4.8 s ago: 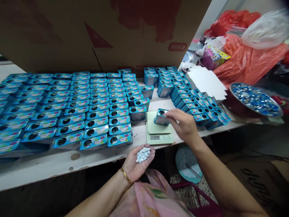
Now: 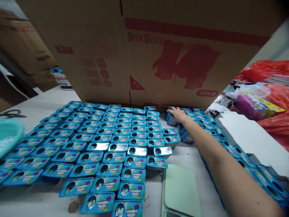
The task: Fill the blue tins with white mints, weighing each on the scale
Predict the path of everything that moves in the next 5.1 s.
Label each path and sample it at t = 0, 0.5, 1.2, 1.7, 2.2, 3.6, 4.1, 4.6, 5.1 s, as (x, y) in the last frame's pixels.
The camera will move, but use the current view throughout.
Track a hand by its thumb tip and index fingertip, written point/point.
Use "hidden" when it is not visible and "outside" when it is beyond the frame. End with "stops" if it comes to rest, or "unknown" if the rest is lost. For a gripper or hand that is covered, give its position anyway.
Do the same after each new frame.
blue mint tin: (173, 119) (171, 119) (253, 216) outside outside outside outside outside outside
blue mint tin: (171, 114) (170, 113) (241, 196) outside stops
blue mint tin: (170, 109) (169, 109) (229, 178) (232, 211) (233, 208) stops
right hand: (167, 121)/(161, 112) (165, 122)/(160, 113) (239, 215)/(220, 179) outside/(213, 213) outside outside unknown

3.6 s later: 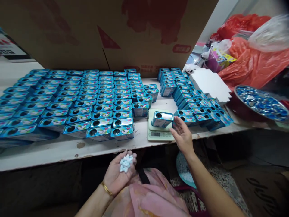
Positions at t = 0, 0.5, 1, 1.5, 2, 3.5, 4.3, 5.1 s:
blue mint tin: (162, 119) (160, 122) (157, 125) (153, 129) (156, 126) (161, 119) (161, 119) (155, 71)
handful of white mints: hidden hidden hidden (139, 137) (142, 137) (138, 165) (139, 165) (128, 160)

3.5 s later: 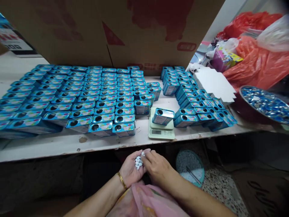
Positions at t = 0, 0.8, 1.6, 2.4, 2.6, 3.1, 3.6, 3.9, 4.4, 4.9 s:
blue mint tin: (163, 117) (163, 117) (158, 69) (151, 80) stops
blue mint tin: (187, 120) (187, 120) (187, 120) (184, 118) (187, 121) (170, 117) (169, 117) (168, 116) (156, 125) (152, 125)
handful of white mints: (139, 162) (139, 162) (129, 157) (135, 159) (135, 161) (136, 163) (138, 159) (138, 158) (146, 138) (143, 133)
left hand: (137, 152)/(141, 150) (137, 154)/(140, 154) (127, 147)/(128, 149) (133, 150)/(134, 150) (133, 152)/(135, 152) (133, 153)/(135, 154) (134, 151)/(137, 150) (132, 150)/(136, 149) (139, 131)/(145, 129) (140, 128)/(144, 127)
right hand: (140, 168)/(134, 159) (140, 169)/(135, 164) (157, 72)/(153, 63) (182, 124)/(179, 120) (185, 122)/(179, 121) (169, 116)/(165, 108) (169, 122)/(175, 108) (164, 123)/(171, 109) (157, 135)/(147, 132) (150, 142)/(140, 141)

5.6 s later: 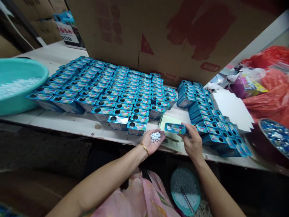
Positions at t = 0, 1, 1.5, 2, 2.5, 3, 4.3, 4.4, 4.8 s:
blue mint tin: (175, 129) (179, 126) (179, 126) (179, 126) (179, 126) (177, 126) (177, 127) (175, 107) (175, 107)
handful of white mints: (156, 137) (143, 156) (143, 155) (146, 152) (161, 136) (157, 139) (144, 159) stops
left hand: (151, 132)/(153, 131) (139, 148)/(143, 148) (138, 149)/(142, 148) (144, 146)/(148, 144) (158, 130)/(161, 128) (153, 133)/(156, 132) (141, 152)/(144, 151) (142, 152)/(145, 151) (143, 154)/(147, 153)
right hand: (175, 134)/(175, 126) (192, 140)/(195, 134) (190, 136)/(191, 129) (149, 156)/(144, 147) (163, 136)/(160, 132) (177, 122)/(173, 119) (183, 126)/(179, 122) (173, 141)/(168, 135) (145, 168)/(143, 167)

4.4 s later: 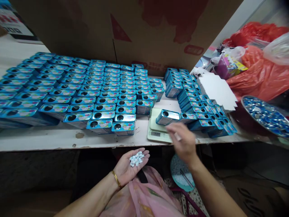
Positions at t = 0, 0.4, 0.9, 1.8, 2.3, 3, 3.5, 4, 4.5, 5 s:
blue mint tin: (187, 118) (187, 118) (187, 118) (187, 118) (183, 116) (168, 120) (167, 119) (160, 126) (152, 124) (155, 122)
handful of white mints: (137, 159) (137, 161) (137, 162) (130, 157) (135, 161) (136, 161) (135, 158) (142, 144) (142, 131) (144, 129)
left hand: (133, 153)/(137, 150) (135, 155)/(138, 152) (134, 155)/(137, 153) (127, 150)/(129, 148) (132, 154)/(134, 151) (132, 154)/(135, 152) (131, 151)/(134, 149) (135, 138)/(140, 136) (139, 126)/(145, 124) (140, 123)/(145, 122)
right hand: (162, 136)/(156, 132) (138, 170)/(136, 169) (145, 161)/(141, 157) (168, 104)/(166, 96) (179, 118)/(175, 109) (177, 126)/(178, 113) (166, 127)/(169, 114) (164, 128)/(158, 120) (151, 141)/(138, 140) (153, 137)/(141, 136)

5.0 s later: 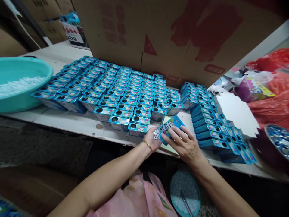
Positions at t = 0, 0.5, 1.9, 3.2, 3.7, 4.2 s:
blue mint tin: (171, 130) (172, 128) (182, 127) (177, 131) stops
handful of white mints: (156, 134) (157, 133) (159, 137) (141, 163) (95, 123) hidden
left hand: (153, 129)/(158, 128) (153, 127)/(159, 127) (153, 131)/(155, 130) (140, 153)/(144, 152) (85, 115)/(86, 113) outside
right hand: (166, 144)/(155, 140) (168, 142)/(158, 137) (178, 131)/(180, 123) (144, 170)/(140, 159) (183, 151)/(186, 143) unknown

